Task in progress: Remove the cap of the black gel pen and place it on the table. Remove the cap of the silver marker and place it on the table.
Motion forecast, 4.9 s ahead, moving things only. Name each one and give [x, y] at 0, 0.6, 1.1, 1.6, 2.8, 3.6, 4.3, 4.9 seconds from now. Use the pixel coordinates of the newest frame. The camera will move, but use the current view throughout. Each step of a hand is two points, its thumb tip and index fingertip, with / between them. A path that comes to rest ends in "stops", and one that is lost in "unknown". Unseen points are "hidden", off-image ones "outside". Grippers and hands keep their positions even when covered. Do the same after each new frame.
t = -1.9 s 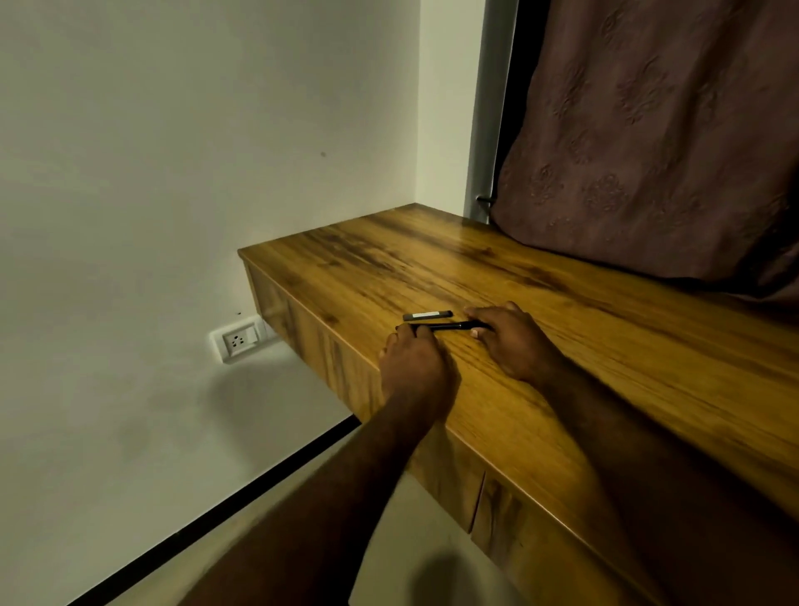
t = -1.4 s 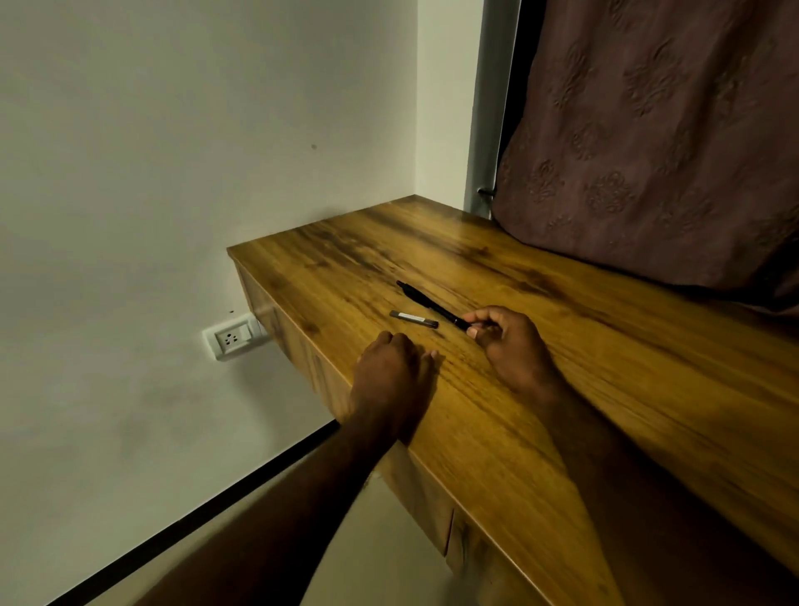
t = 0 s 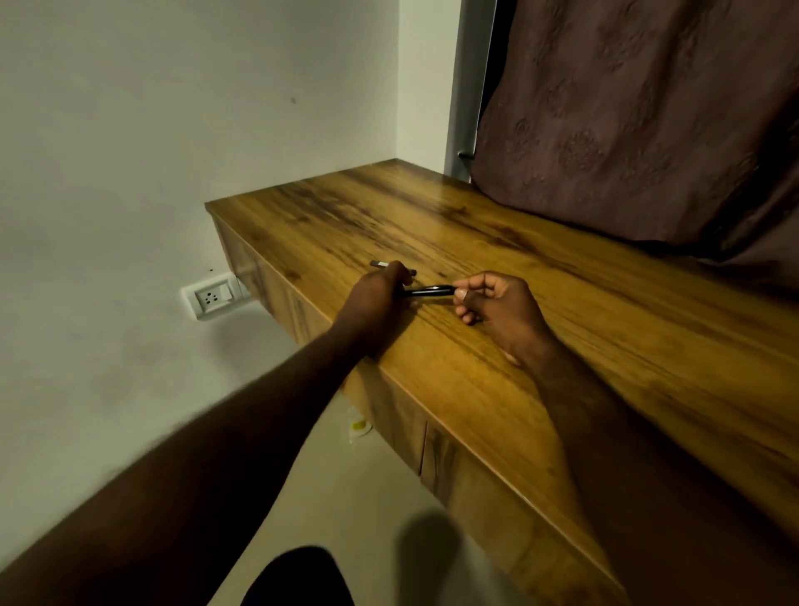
black pen: [415, 292] [419, 291] [403, 291] [413, 299] [421, 292] [420, 304] stops
narrow black pen cap: hidden hidden [472, 276] [486, 300] hidden [484, 295] stops
tiny pale pen plug: hidden hidden [447, 291] [456, 308] [466, 291] [509, 292] [509, 306] [506, 305]
left hand: [416, 302]/[409, 289] [418, 295]/[416, 287] [406, 301]/[404, 294] [410, 304]/[415, 297] [414, 299]/[421, 290] [416, 310]/[421, 297] [418, 312]/[427, 302] [417, 313]/[419, 303]
right hand: [458, 294]/[454, 289] [462, 285]/[456, 285] [477, 277]/[474, 277] [499, 298]/[481, 290] [470, 293]/[467, 296] [508, 290]/[507, 296] [508, 303]/[511, 307] [505, 302]/[503, 307]

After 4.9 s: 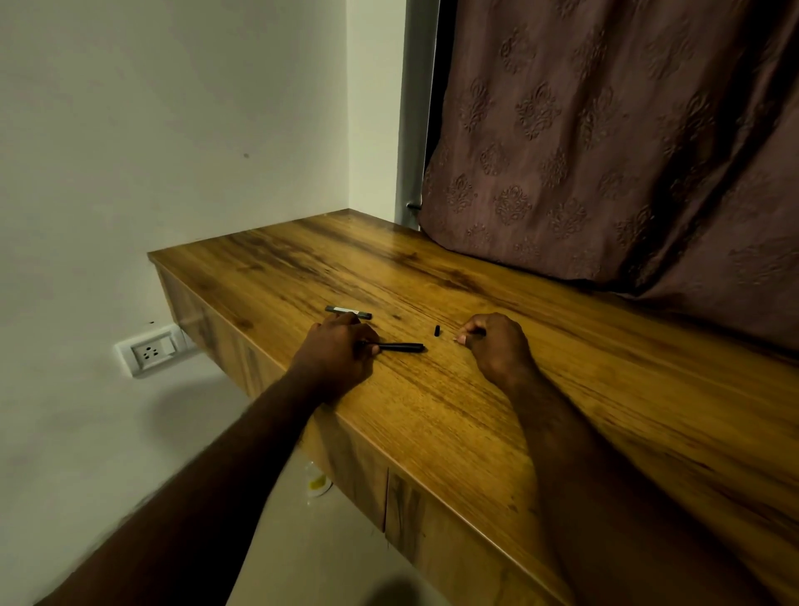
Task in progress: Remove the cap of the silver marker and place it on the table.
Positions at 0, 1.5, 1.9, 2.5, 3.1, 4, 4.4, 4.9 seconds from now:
black pen: [381, 347] [380, 349] [403, 350] stops
silver marker-like tube: [348, 312] [351, 314] [362, 302] [407, 354] [389, 342] [414, 356] [424, 347] [444, 335]
square black tube cap: [368, 316] [370, 313] hidden hidden hidden [419, 373] stops
left hand: [374, 352]/[376, 342] [350, 315]/[346, 311] [358, 308]/[356, 303] [412, 353]/[402, 351] [388, 344]/[387, 347] [407, 354]/[408, 351] [413, 350]/[410, 347] [422, 341]/[422, 331]
right hand: [458, 337]/[457, 341] [415, 346]/[405, 331] [465, 302]/[462, 328] [438, 337]/[431, 342] [428, 354]/[429, 364] [435, 335]/[435, 358] [438, 338]/[437, 360] [446, 330]/[447, 350]

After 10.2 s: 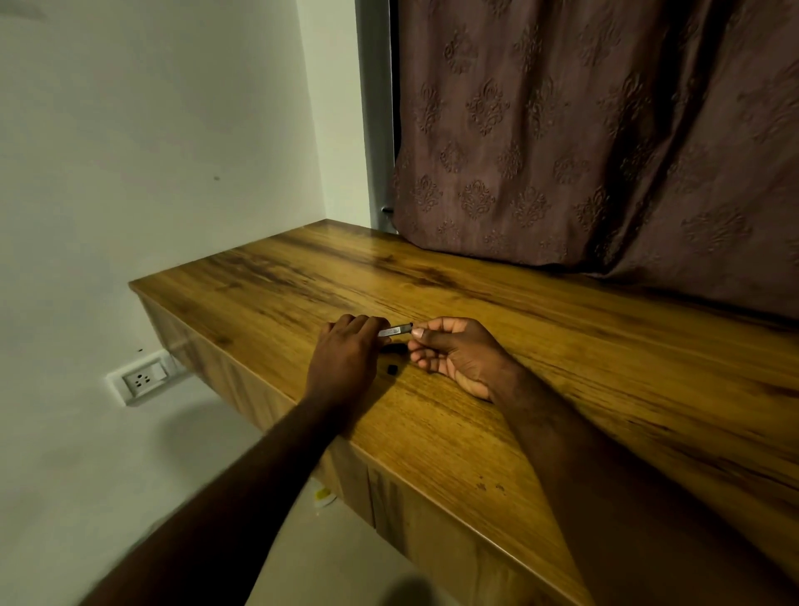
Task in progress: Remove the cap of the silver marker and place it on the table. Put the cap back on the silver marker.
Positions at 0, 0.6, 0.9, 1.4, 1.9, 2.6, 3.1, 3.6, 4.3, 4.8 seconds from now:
silver marker-like tube: [390, 331] [383, 327] [376, 323] [364, 322] [362, 322] [363, 323] [359, 322] [365, 324] [378, 329] [377, 328]
square black tube cap: [392, 370] [392, 370] [392, 370] [392, 370] [392, 370] [392, 370] [392, 370] [393, 368] [408, 327] [412, 349]
left hand: [381, 341]/[386, 329] [377, 335]/[381, 323] [378, 332]/[376, 323] [370, 326]/[362, 320] [369, 329]/[359, 326] [372, 328]/[362, 324] [357, 323]/[357, 319] [365, 325]/[363, 325] [376, 331]/[380, 326] [372, 329]/[377, 323]
right hand: [413, 335]/[408, 333] [430, 324]/[426, 325] [449, 320]/[446, 319] [460, 315]/[458, 320] [433, 335]/[440, 340] [429, 337]/[441, 354] [416, 336]/[427, 357] [388, 372]/[391, 369] [418, 323]/[416, 317] [442, 329]/[440, 326]

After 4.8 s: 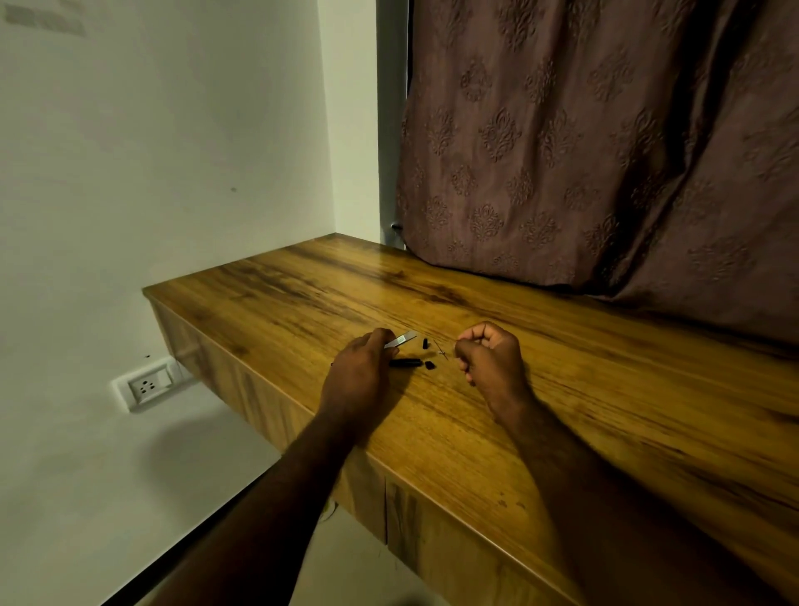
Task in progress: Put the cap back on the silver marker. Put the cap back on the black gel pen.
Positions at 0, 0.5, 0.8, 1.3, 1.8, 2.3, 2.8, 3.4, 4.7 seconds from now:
black pen: [393, 364] [393, 364] [393, 364] [393, 364] [393, 364] [393, 364] [393, 364] [393, 364] [392, 346]
silver marker-like tube: [396, 342] [396, 342] [396, 342] [404, 348] [403, 350] [405, 350] [339, 332] [351, 333] [352, 332]
square black tube cap: [429, 365] [432, 361] [430, 354] [427, 342] [426, 344] [424, 345] [357, 326] [370, 331] hidden
left hand: [391, 343]/[395, 338] [392, 348]/[394, 341] [400, 352]/[394, 343] [416, 357]/[404, 349] [405, 360]/[406, 345] [399, 358]/[402, 343] [339, 340]/[336, 341] [346, 330]/[340, 320] [405, 354]/[394, 338]
right hand: [459, 346]/[457, 342] [426, 361]/[425, 357] [428, 356]/[429, 361] [435, 344]/[429, 334] [433, 346]/[428, 339] [431, 345]/[425, 338] [441, 337]/[433, 343] [449, 330]/[440, 338] [468, 329]/[467, 337]

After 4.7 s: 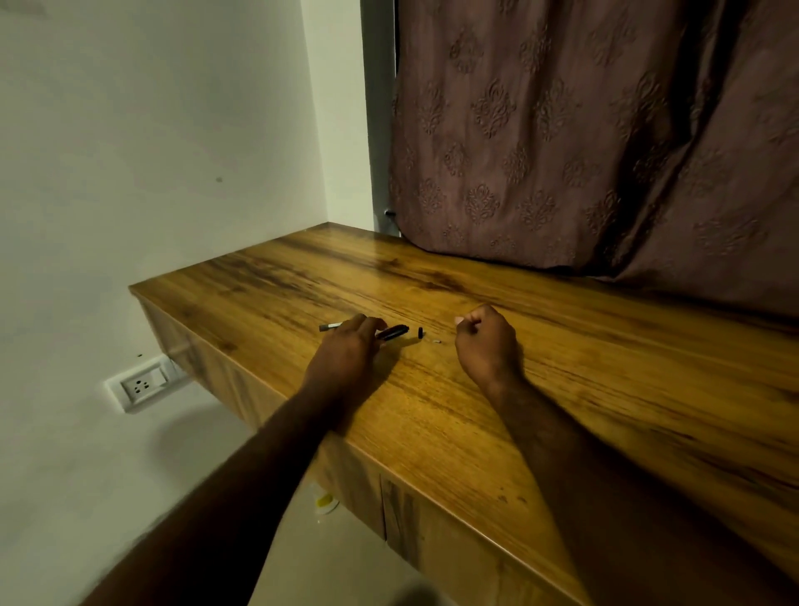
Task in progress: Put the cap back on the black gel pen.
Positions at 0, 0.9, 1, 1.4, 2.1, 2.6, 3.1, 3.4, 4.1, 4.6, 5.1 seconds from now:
black pen: [377, 337] [424, 288] [426, 288] [412, 316] [413, 317] [411, 319] [411, 322] [409, 322] [405, 326] [405, 322] [389, 327]
left hand: [398, 345]/[387, 328] [434, 295]/[436, 304] [439, 297]/[438, 302] [418, 326]/[404, 329] [418, 333]/[408, 328] [416, 335]/[408, 330] [417, 339]/[409, 333] [418, 338]/[408, 337] [421, 339]/[413, 330] [421, 335]/[412, 332] [409, 333]/[401, 328]
right hand: [464, 316]/[464, 325] [432, 309]/[430, 317] [431, 308]/[430, 322] [449, 308]/[450, 306] [437, 312]/[436, 310] [434, 316]/[432, 312] [428, 322]/[424, 320] [428, 321]/[422, 318] [429, 333]/[412, 330] [440, 325]/[428, 318] [438, 337]/[439, 341]

